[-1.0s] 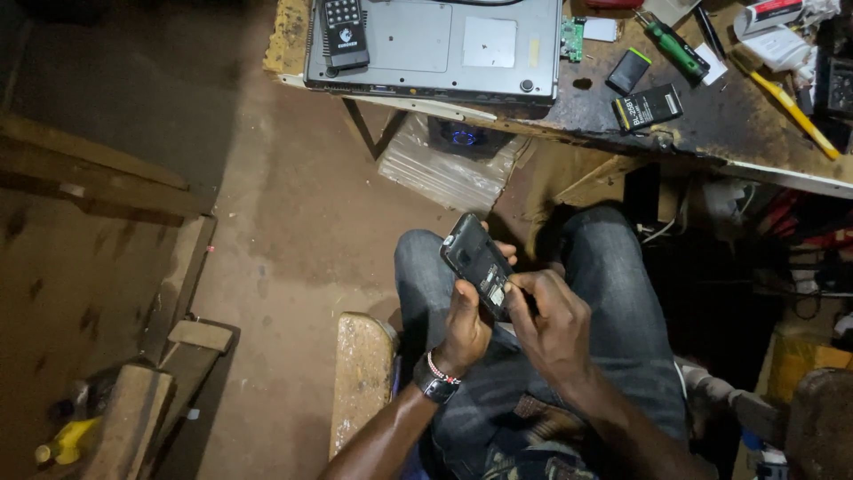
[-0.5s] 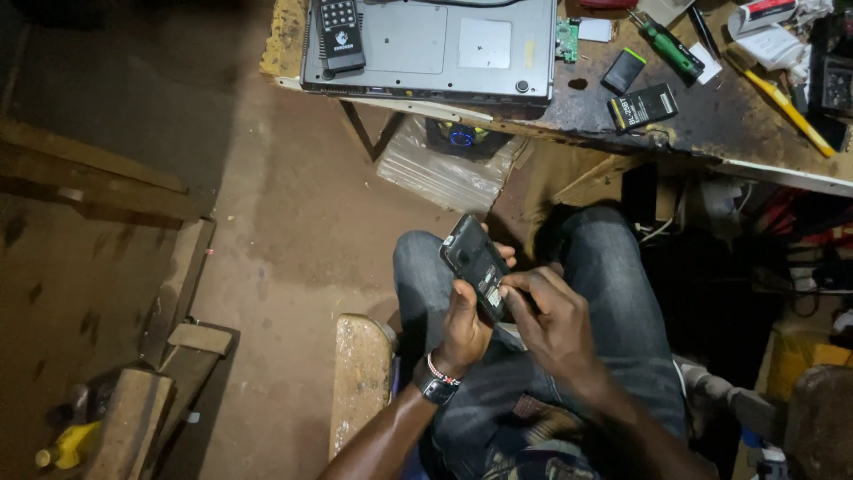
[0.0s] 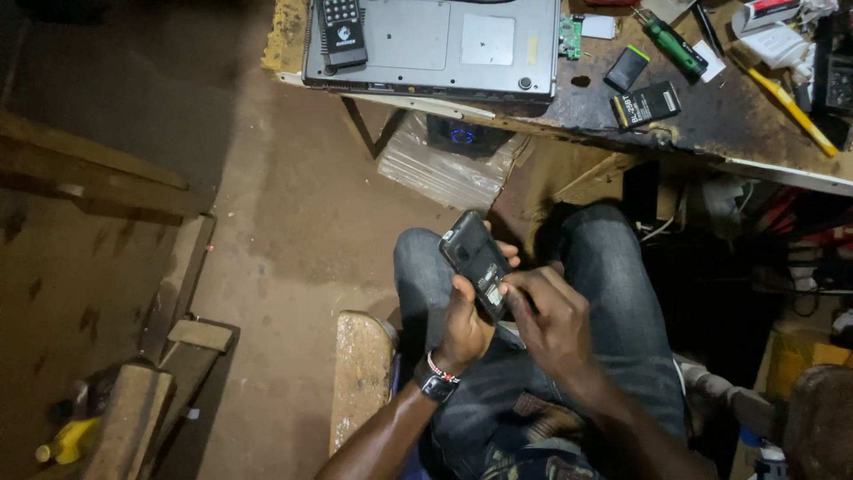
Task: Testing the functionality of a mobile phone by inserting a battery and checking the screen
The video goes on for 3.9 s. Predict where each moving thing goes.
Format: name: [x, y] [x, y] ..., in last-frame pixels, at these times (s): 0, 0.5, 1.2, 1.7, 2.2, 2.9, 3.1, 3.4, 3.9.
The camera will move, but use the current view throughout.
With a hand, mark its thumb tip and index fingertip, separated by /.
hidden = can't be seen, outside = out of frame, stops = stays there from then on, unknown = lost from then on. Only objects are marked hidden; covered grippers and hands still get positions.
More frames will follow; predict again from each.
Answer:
left hand: [448, 273]/[497, 245] [431, 260]/[490, 240] [430, 255]/[492, 238] [430, 256]/[489, 236] [451, 278]/[508, 258] [446, 265]/[505, 244] [448, 266]/[505, 240] [449, 266]/[500, 232] [451, 269]/[498, 236]
right hand: [503, 286]/[499, 280] [512, 290]/[503, 281] [506, 296]/[496, 286] [509, 287]/[512, 267] [502, 293]/[506, 267] [503, 285]/[509, 279] stops

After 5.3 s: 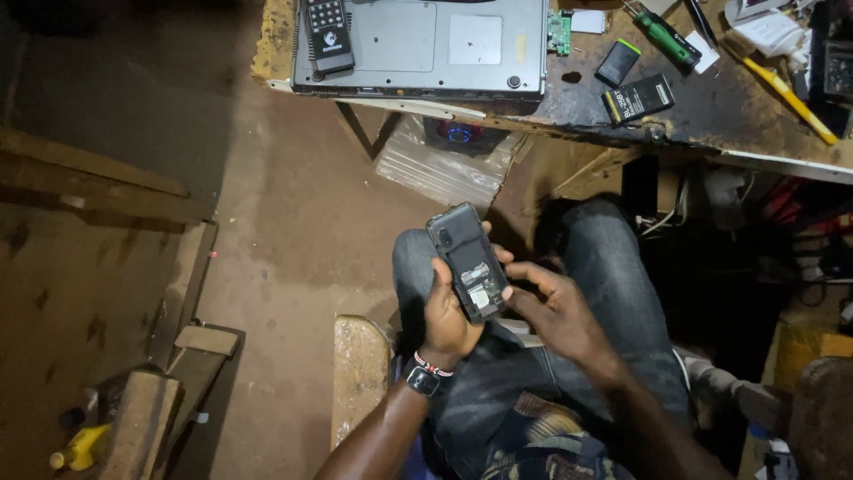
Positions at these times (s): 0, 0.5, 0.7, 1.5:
black mobile phone with open back: [468, 261] [476, 260] [477, 263] [489, 268]
flat black phone battery with yellow stripe and white lettering: [637, 99] [637, 99] [640, 97] [533, 274]
left hand: [434, 257]/[488, 231] [440, 256]/[498, 227] [438, 254]/[498, 228] [458, 254]/[520, 248]
right hand: [506, 292]/[496, 278] [635, 133]/[656, 119] [620, 109]/[679, 85] [524, 272]/[522, 252]

